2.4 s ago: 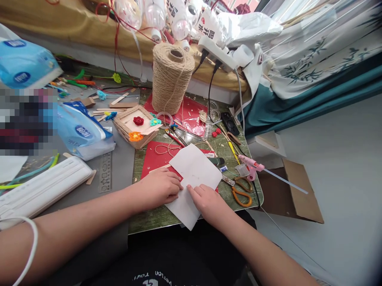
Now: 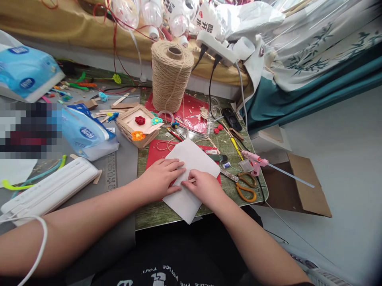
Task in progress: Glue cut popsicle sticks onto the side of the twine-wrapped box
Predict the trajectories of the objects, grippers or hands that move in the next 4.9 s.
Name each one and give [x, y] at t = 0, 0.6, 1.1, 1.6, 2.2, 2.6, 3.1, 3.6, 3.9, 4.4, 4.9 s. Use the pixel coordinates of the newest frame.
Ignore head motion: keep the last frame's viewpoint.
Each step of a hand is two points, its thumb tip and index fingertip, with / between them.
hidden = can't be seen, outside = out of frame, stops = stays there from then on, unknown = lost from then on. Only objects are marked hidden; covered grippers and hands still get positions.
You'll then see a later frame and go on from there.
short cut popsicle stick: hidden hidden [202, 174] [185, 180] [193, 179] [187, 183] [196, 184] [183, 190] [214, 174] [225, 163] [230, 176]
left hand: [181, 189]/[186, 172] [181, 190]/[186, 171] [181, 190]/[187, 171] [185, 184]/[184, 181] [181, 176]/[180, 181] [180, 188]/[185, 176] [185, 187]/[190, 175] [184, 182]/[181, 184] [192, 198]/[197, 180] [163, 149]/[162, 161] [173, 160]/[171, 174]
right hand: [183, 183]/[189, 184] [190, 182]/[195, 181] [205, 169]/[208, 177] [188, 175]/[189, 184] [195, 184]/[193, 182] [192, 189]/[188, 186] [200, 179]/[201, 188] [191, 184]/[192, 193] [216, 167]/[211, 175] [239, 162]/[235, 165] [230, 172]/[231, 175]

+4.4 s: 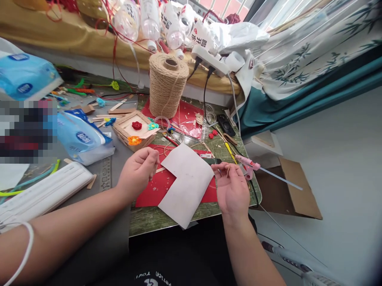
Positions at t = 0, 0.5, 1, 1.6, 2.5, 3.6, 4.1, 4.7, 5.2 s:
short cut popsicle stick: [218, 167] [224, 180] [199, 184] [193, 179] [186, 178] hidden [181, 182] [181, 178] [183, 179]
left hand: [159, 154]/[158, 166] [168, 164]/[166, 178] [182, 190]/[188, 179] [182, 182]/[183, 172] [177, 192]/[185, 176] [176, 193]/[182, 176] stops
right hand: [232, 166]/[227, 168] [223, 176]/[225, 178] [203, 180]/[201, 187] [197, 176]/[194, 177] [188, 180]/[185, 179] [188, 198]/[183, 196] [182, 185]/[179, 186] [182, 178]/[180, 179] [191, 195]/[191, 198]

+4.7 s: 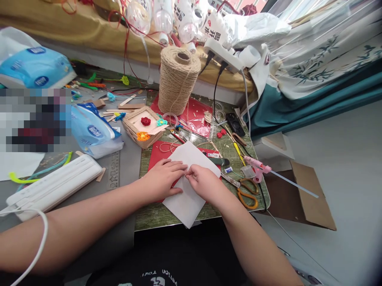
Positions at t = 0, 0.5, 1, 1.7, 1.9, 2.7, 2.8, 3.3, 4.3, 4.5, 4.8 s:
short cut popsicle stick: [187, 176] [190, 177] [193, 180] [190, 181] [191, 184] [187, 178] [186, 178] [190, 175] [205, 181] [192, 181] [188, 186]
left hand: [182, 191]/[189, 174] [182, 190]/[187, 174] [181, 190]/[188, 174] [186, 185]/[185, 182] [187, 186]/[187, 185] [182, 187]/[186, 173] [182, 187]/[186, 173] [181, 187]/[187, 172] [181, 188]/[186, 173] [185, 187]/[188, 173] [189, 191]/[188, 184]
right hand: [189, 176]/[186, 177] [197, 194]/[196, 197] [194, 184]/[196, 187] [196, 176]/[193, 174] [195, 182]/[194, 185] [189, 182]/[187, 183] [189, 183]/[187, 183] [192, 178]/[192, 180] [205, 186]/[206, 188] [198, 178]/[198, 181] [192, 184]/[195, 186]

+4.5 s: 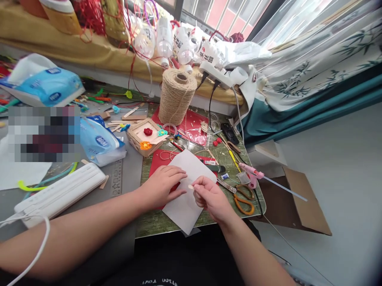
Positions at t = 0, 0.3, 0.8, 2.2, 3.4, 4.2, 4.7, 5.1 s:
left hand: [184, 193]/[188, 179] [188, 195]/[187, 189] [185, 184]/[181, 184] [183, 191]/[187, 190] [186, 188]/[184, 187] [179, 191]/[179, 191] stops
right hand: [196, 183]/[197, 187] [191, 189]/[194, 191] [195, 185]/[194, 183] [195, 180]/[195, 181] [190, 195]/[185, 188] [191, 196]/[187, 192] [189, 190]/[186, 189] [190, 190]/[189, 193]

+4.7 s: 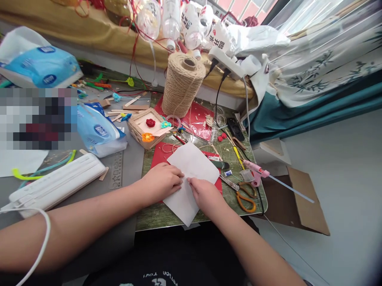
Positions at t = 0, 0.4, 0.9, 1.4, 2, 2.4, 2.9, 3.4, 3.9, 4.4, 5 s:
white sandpaper sheet: [190, 177] [190, 178] [191, 178] [191, 178] [190, 181] [193, 178] [193, 178] [193, 178] [195, 180] [205, 178] [232, 166]
short cut popsicle stick: [187, 180] [187, 179] [187, 184] [185, 177] [195, 179] [189, 183] [192, 181] [191, 181] [220, 179] [230, 179] [226, 159]
left hand: [181, 186]/[180, 187] [181, 186]/[179, 187] [181, 186]/[180, 187] [181, 186]/[181, 187] [185, 187]/[186, 181] [189, 188]/[186, 185] [189, 185]/[189, 180] [186, 175]/[183, 176] [182, 181]/[176, 180] [184, 183]/[187, 175] [169, 148]/[168, 131]
right hand: [191, 186]/[188, 184] [193, 186]/[191, 188] [191, 191]/[190, 193] [191, 184]/[189, 185] [199, 178]/[196, 180] [194, 181]/[192, 183] [198, 188]/[195, 185] [195, 190]/[193, 187] [224, 180]/[221, 178] [234, 183]/[234, 178] [231, 163]/[227, 160]

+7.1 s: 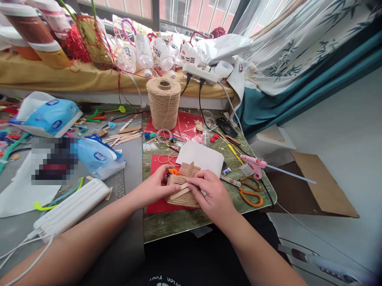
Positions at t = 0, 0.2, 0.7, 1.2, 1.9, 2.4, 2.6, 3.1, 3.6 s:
left hand: [181, 185]/[177, 169] [181, 186]/[177, 169] [181, 188]/[177, 172] [180, 192]/[178, 173] [179, 194]/[178, 172] [177, 200]/[182, 171] [179, 190]/[181, 171] [181, 196]/[182, 173] [177, 187]/[180, 173]
right hand: [192, 185]/[185, 181] [195, 187]/[188, 180] [195, 195]/[186, 187] [195, 194]/[188, 187] [197, 198]/[192, 186] [198, 198]/[191, 187] [197, 199]/[190, 189] [197, 198]/[190, 188] [196, 195]/[188, 187]

